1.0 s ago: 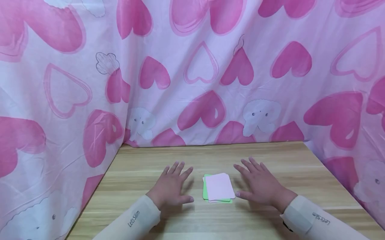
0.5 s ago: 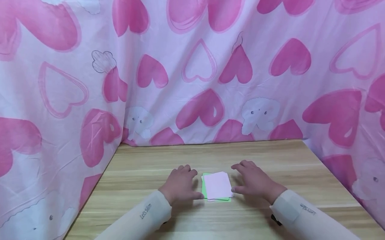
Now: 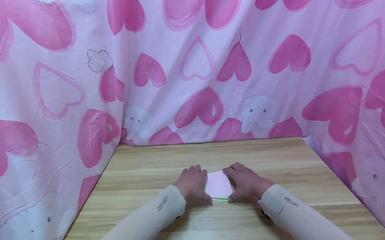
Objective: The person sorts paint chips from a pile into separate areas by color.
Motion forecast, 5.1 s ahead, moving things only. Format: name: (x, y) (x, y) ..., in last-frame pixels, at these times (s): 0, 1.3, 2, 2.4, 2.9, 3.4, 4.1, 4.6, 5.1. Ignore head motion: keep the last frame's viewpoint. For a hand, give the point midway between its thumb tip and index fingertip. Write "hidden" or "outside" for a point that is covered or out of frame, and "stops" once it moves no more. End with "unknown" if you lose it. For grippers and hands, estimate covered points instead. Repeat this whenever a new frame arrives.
pink paint chip: (218, 184) (213, 181) (185, 181) (171, 183) (164, 186) (162, 186) (165, 184) stops
green paint chip: (196, 189) (196, 189) (196, 189) (196, 189) (196, 189) (196, 189) (196, 189) (196, 189) (210, 185)
left hand: (209, 192) (203, 188) (178, 189) (166, 189) (160, 191) (158, 191) (167, 183) (191, 180) (204, 188)
right hand: (226, 187) (222, 183) (197, 184) (184, 186) (177, 190) (176, 190) (183, 180) (209, 177) (222, 186)

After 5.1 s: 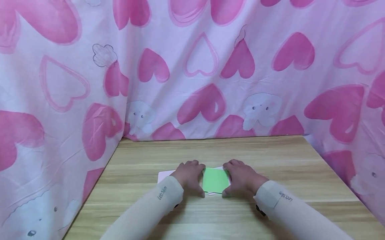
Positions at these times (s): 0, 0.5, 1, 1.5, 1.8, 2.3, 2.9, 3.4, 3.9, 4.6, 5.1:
green paint chip: (215, 181) (217, 179) (216, 176) (222, 175) (233, 172) (249, 169) (261, 171) (264, 169) (265, 168) (263, 172) (251, 171)
left hand: (206, 183) (208, 183) (208, 182) (211, 180) (219, 178) (234, 178) (249, 182) (252, 183) (252, 184) (247, 182) (227, 167)
right hand: (224, 182) (224, 184) (223, 183) (226, 182) (236, 178) (251, 179) (266, 182) (269, 184) (269, 183) (269, 183) (259, 178)

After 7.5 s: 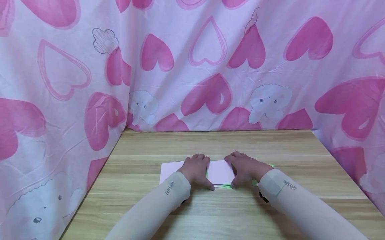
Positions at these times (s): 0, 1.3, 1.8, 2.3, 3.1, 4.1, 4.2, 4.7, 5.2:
pink paint chip: (220, 172) (197, 170) (180, 174) (169, 174) (160, 175) (166, 176) (174, 177) stops
left hand: (212, 177) (193, 172) (180, 174) (170, 176) (163, 178) (168, 177) (170, 175) (190, 170) (207, 171)
right hand: (228, 174) (210, 170) (196, 173) (186, 175) (179, 178) (186, 173) (188, 172) (204, 169) (222, 171)

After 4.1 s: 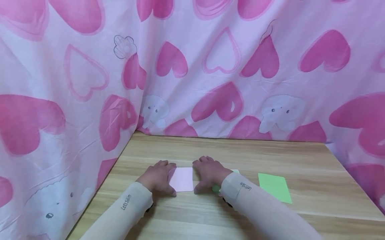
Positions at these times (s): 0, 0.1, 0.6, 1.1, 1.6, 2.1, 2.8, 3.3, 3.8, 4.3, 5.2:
green paint chip: (217, 189) (217, 189) (217, 189) (217, 189) (242, 186) (242, 185) (246, 183) (256, 182) (269, 182) (278, 183) (286, 183)
left hand: (176, 181) (179, 180) (199, 176) (215, 178) (220, 183) (220, 184) (222, 181) (233, 181) (247, 182) (259, 186) (268, 188)
right hand: (194, 179) (196, 177) (213, 176) (231, 178) (236, 184) (235, 185) (238, 183) (249, 182) (264, 184) (277, 188) (285, 192)

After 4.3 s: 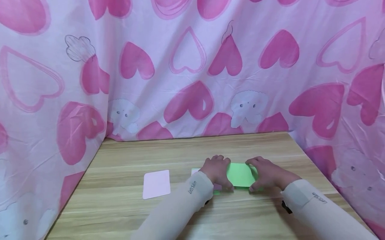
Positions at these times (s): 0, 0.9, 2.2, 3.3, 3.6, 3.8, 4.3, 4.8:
green paint chip: (240, 175) (248, 175) (240, 177) stops
pink paint chip: (196, 172) (196, 172) (196, 172) (203, 181) (203, 181) (203, 180) (197, 179) (182, 179)
left hand: (233, 179) (241, 180) (203, 178) (198, 185) (198, 184) (198, 184) (194, 183) (178, 184)
right hand: (249, 179) (256, 181) (227, 176) (213, 183) (212, 182) (212, 181) (207, 180) (193, 179)

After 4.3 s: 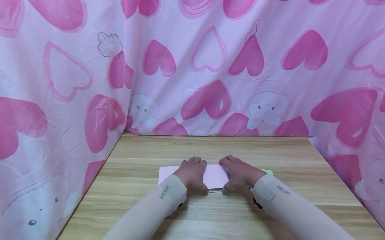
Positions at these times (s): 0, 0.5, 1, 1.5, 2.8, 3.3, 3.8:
pink paint chip: (215, 176) (199, 174) (186, 176) (172, 177) (168, 177) (169, 177) (174, 177)
left hand: (208, 181) (192, 180) (179, 180) (167, 181) (162, 180) (163, 179) (175, 175)
right hand: (221, 179) (207, 177) (193, 178) (180, 179) (176, 180) (176, 179) (199, 172)

